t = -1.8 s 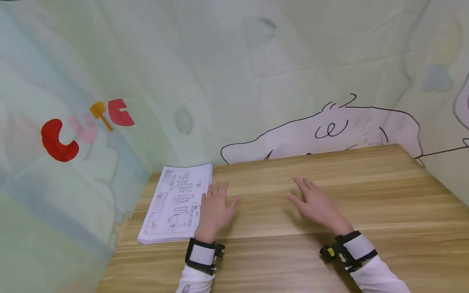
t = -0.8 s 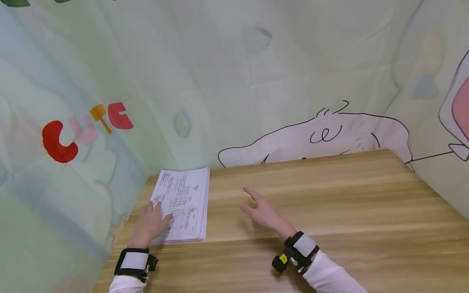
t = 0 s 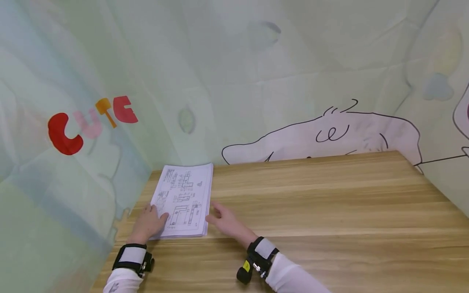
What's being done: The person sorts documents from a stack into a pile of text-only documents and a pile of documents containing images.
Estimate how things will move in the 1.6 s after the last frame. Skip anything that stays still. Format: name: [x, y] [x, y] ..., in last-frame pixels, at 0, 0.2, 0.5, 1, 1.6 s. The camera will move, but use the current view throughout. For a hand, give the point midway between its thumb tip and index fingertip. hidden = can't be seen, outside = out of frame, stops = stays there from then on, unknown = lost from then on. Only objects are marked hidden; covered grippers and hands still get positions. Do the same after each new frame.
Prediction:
technical drawing sheet with red stamp: [182, 199] [183, 198] [185, 198] [197, 197] [213, 183]
left hand: [165, 209] [168, 209] [172, 211] [184, 210] [192, 194]
right hand: [214, 208] [211, 208] [214, 204] [224, 204] [246, 192]

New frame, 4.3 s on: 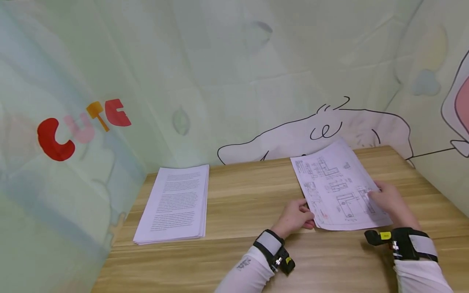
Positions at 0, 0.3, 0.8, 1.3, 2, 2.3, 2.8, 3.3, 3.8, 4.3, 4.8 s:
text-only sheet: [176, 203] [176, 203] [176, 203] [176, 203] [176, 203] [176, 203] [176, 203] [178, 202] [182, 201] [194, 201] [212, 182]
left hand: [319, 209] [319, 206] [318, 204] [296, 197] [225, 185] [198, 184] [172, 199] [165, 206] [170, 207] [185, 207] [189, 190]

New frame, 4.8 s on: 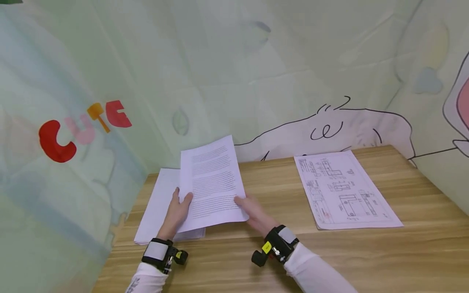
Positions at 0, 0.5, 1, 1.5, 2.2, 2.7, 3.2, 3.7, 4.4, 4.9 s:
text-only sheet: [212, 182] [240, 180] [256, 183] [255, 195] stops
sheet with small corner drawing: [161, 203] [161, 203] [161, 203] [161, 203] [161, 203] [161, 203] [161, 203] [161, 203] [176, 203] [177, 204]
left hand: [190, 190] [222, 187] [236, 191] [235, 200] [235, 202] [232, 203] [220, 195] [188, 191] [165, 208] [166, 210]
right hand: [239, 195] [271, 191] [287, 190] [285, 196] [286, 197] [288, 199] [284, 191] [252, 194] [219, 204] [208, 208]

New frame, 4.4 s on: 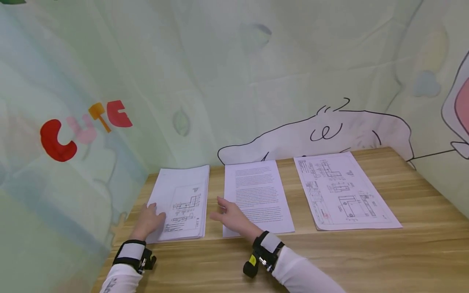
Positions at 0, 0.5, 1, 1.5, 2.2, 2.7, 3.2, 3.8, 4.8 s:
sheet with small corner drawing: [178, 202] [179, 202] [180, 201] [187, 200] [202, 185] [221, 173] [258, 170] [299, 164] [334, 178]
left hand: [165, 208] [166, 210] [169, 212] [178, 212] [181, 198] [204, 185] [238, 179] [276, 182] [309, 197]
right hand: [219, 204] [208, 208] [212, 207] [212, 205] [231, 191] [252, 180] [289, 178] [333, 174] unknown

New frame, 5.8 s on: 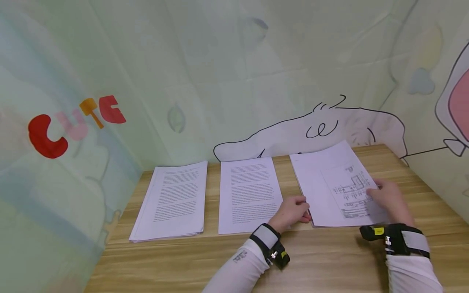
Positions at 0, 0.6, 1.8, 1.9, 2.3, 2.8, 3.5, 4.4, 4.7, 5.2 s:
text-only sheet: [173, 199] [173, 199] [173, 199] [173, 199] [173, 199] [174, 198] [184, 199] [218, 172] [240, 174] [250, 188]
left hand: [313, 202] [307, 196] [191, 184] [186, 187] [171, 198] [166, 203] [174, 206] [202, 184] [221, 184] [232, 195]
right hand: [375, 186] [356, 172] [256, 183] [250, 186] [228, 199] [215, 205] [211, 204] [248, 185] [269, 184] [279, 193]

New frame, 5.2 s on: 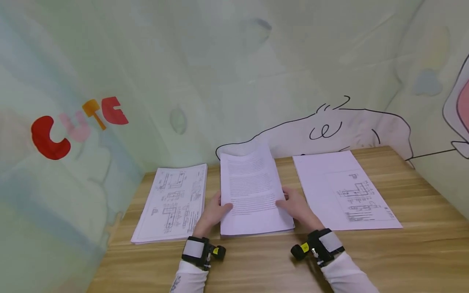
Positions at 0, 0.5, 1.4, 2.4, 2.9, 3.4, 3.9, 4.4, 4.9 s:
full-page technical drawing sheet: [174, 202] [174, 202] [174, 202] [174, 202] [177, 202] [182, 202] [191, 203] [208, 183] [237, 175]
left hand: [234, 197] [230, 199] [224, 190] [172, 200] [164, 206] [171, 208] [180, 207] [186, 188] [218, 184]
right hand: [282, 195] [286, 196] [280, 190] [219, 206] [206, 214] [209, 208] [220, 202] [236, 189] [266, 178]

